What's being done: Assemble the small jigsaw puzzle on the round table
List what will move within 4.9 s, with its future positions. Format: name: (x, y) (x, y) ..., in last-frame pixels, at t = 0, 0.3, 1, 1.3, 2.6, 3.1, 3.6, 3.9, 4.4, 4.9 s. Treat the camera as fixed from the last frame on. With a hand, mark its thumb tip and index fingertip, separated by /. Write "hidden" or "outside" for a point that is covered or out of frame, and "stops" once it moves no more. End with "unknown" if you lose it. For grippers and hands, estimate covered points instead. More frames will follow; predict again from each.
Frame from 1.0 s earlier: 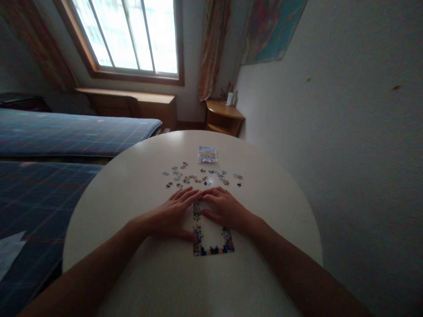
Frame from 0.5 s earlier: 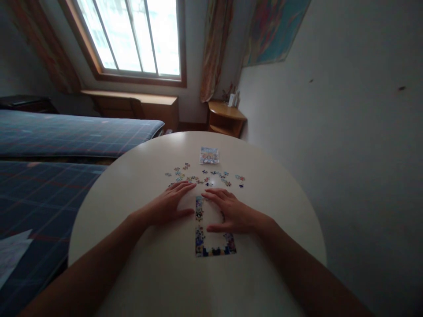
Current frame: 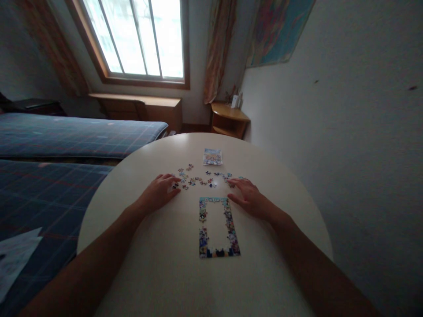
dark reddish puzzle piece: (185, 188) (186, 187) (188, 189) (187, 192) (188, 196) (188, 196) (189, 196) (194, 196) (205, 203) (206, 225)
left hand: (178, 189)/(181, 182) (185, 189)/(186, 188) (187, 192)/(189, 191) (190, 193)/(192, 191) (187, 197)/(187, 191) (186, 197)/(184, 198) (183, 195)/(184, 197) (188, 194)/(190, 198) (203, 203)/(203, 207) (199, 240)/(205, 196)
right hand: (229, 195)/(226, 182) (229, 195)/(226, 183) (228, 195)/(225, 183) (228, 195)/(225, 183) (226, 200)/(223, 187) (226, 202)/(222, 189) (226, 204)/(222, 190) (223, 205)/(218, 191) (208, 211)/(205, 205) (207, 229)/(207, 224)

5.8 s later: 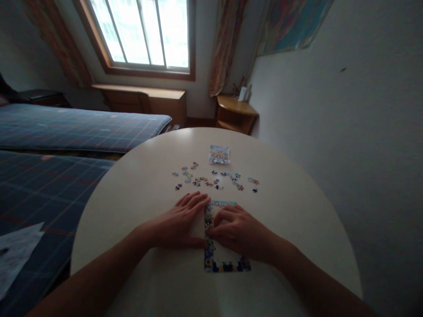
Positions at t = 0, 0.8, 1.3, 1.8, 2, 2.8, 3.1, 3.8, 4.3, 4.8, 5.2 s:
partly assembled jigsaw border: (225, 236) (225, 236) (225, 236) (225, 236) (225, 236) (225, 236) (225, 236) (225, 236) (225, 236) (224, 234) (222, 223)
right hand: (214, 238)/(208, 238) (217, 234)/(215, 231) (215, 233)/(213, 232) (215, 233)/(212, 231) (213, 236)/(212, 233) (210, 237)/(211, 232) (211, 235)/(212, 230) (213, 234)/(210, 235) (219, 245)/(211, 219) (245, 275)/(227, 205) (238, 250)/(227, 196)

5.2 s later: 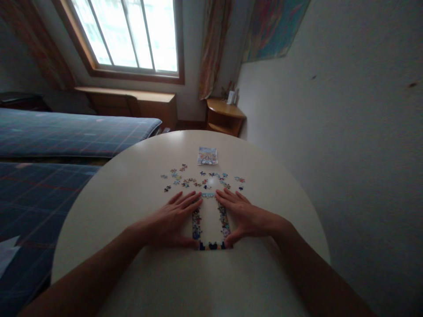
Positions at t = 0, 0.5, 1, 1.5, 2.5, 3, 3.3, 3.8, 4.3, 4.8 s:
left hand: (196, 247)/(205, 201) (197, 241)/(205, 198) (200, 240)/(207, 198) (184, 188)/(180, 174) (192, 189)/(196, 183) (182, 184)/(183, 180) (179, 183)/(180, 181) (178, 183)/(180, 180) (169, 184)/(171, 179) (161, 183)/(162, 178)
right hand: (225, 245)/(215, 195) (224, 241)/(213, 192) (220, 246)/(211, 195) (233, 190)/(237, 170) (239, 185)/(235, 183) (244, 189)/(241, 183) (243, 187)/(241, 184) (243, 183)/(240, 181) (247, 181)/(246, 180) (243, 185)/(243, 184)

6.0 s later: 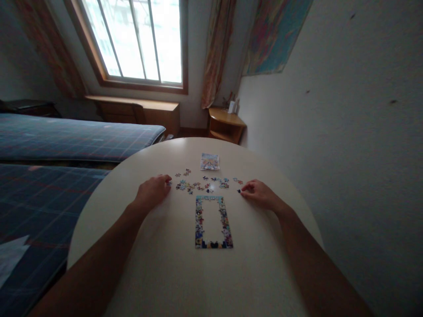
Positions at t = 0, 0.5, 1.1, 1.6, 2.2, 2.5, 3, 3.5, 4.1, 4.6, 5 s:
navy and white puzzle piece: (208, 190) (208, 190) (213, 189) (234, 195) (236, 200) (238, 201) (242, 203) (244, 206) (242, 204) (209, 231) (207, 229)
left hand: (167, 186)/(170, 181) (168, 185)/(171, 181) (199, 196)/(203, 195) (200, 198)/(203, 195) (199, 197)/(201, 195) (198, 197)/(201, 195) (199, 197)/(201, 195) (198, 196)/(201, 194) (197, 195)/(199, 193) (198, 232)/(208, 200) (199, 244)/(208, 201)
right hand: (243, 193)/(242, 192) (240, 193)/(239, 192) (215, 191)/(212, 190) (235, 195)/(233, 195) (236, 202)/(236, 198) (237, 204)/(239, 198) (243, 206)/(244, 200) (245, 208)/(247, 204) (242, 207)/(242, 202) (210, 234)/(211, 230) (209, 232)/(209, 231)

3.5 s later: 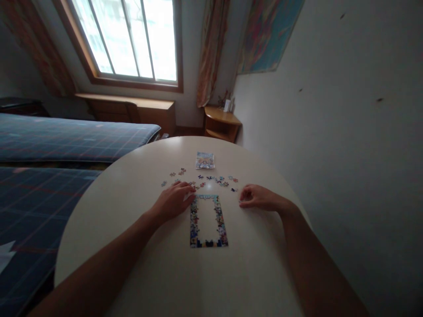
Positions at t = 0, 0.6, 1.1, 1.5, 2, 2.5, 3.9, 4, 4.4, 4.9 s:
navy and white puzzle piece: (240, 203) (238, 202) (204, 230) (202, 228) (201, 228) (200, 230) hidden hidden hidden hidden
left hand: (193, 195)/(196, 193) (192, 194)/(195, 192) (193, 231)/(203, 199) (195, 243)/(203, 200) (195, 243)/(203, 199) (196, 243)/(204, 200) (197, 244)/(202, 200) (199, 240)/(202, 200) (199, 236)/(202, 199) (202, 236)/(203, 197)
right hand: (240, 205)/(242, 202) (238, 205)/(238, 200) (205, 233)/(206, 229) (204, 231)/(205, 230) (205, 230)/(203, 231) (207, 232)/(204, 232) (225, 203)/(226, 204) (235, 196)/(235, 194) (238, 198)/(238, 196) (237, 199)/(238, 198)

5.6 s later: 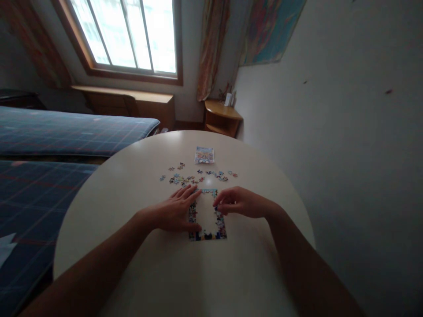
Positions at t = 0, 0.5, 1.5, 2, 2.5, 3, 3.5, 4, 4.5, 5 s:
dark blue puzzle piece: (216, 208) (210, 219) (215, 227) (213, 228) (214, 229) stops
light blue puzzle piece: hidden hidden hidden hidden hidden hidden hidden (228, 178) (241, 189) (241, 191)
left hand: (200, 230)/(202, 191) (200, 231)/(201, 192) (198, 231)/(201, 192) (199, 231)/(201, 192) (199, 231)/(201, 192) (199, 232)/(200, 192) (198, 207)/(198, 187) (200, 207)/(199, 186) (202, 216)/(198, 187) unknown
right hand: (218, 211)/(213, 209) (219, 223)/(210, 223) (217, 232)/(217, 229) (216, 228)/(212, 229) (218, 230)/(216, 227) (214, 233)/(215, 227) (225, 186)/(219, 180) (229, 178)/(225, 176) (242, 190)/(242, 188) (243, 194)/(243, 190)

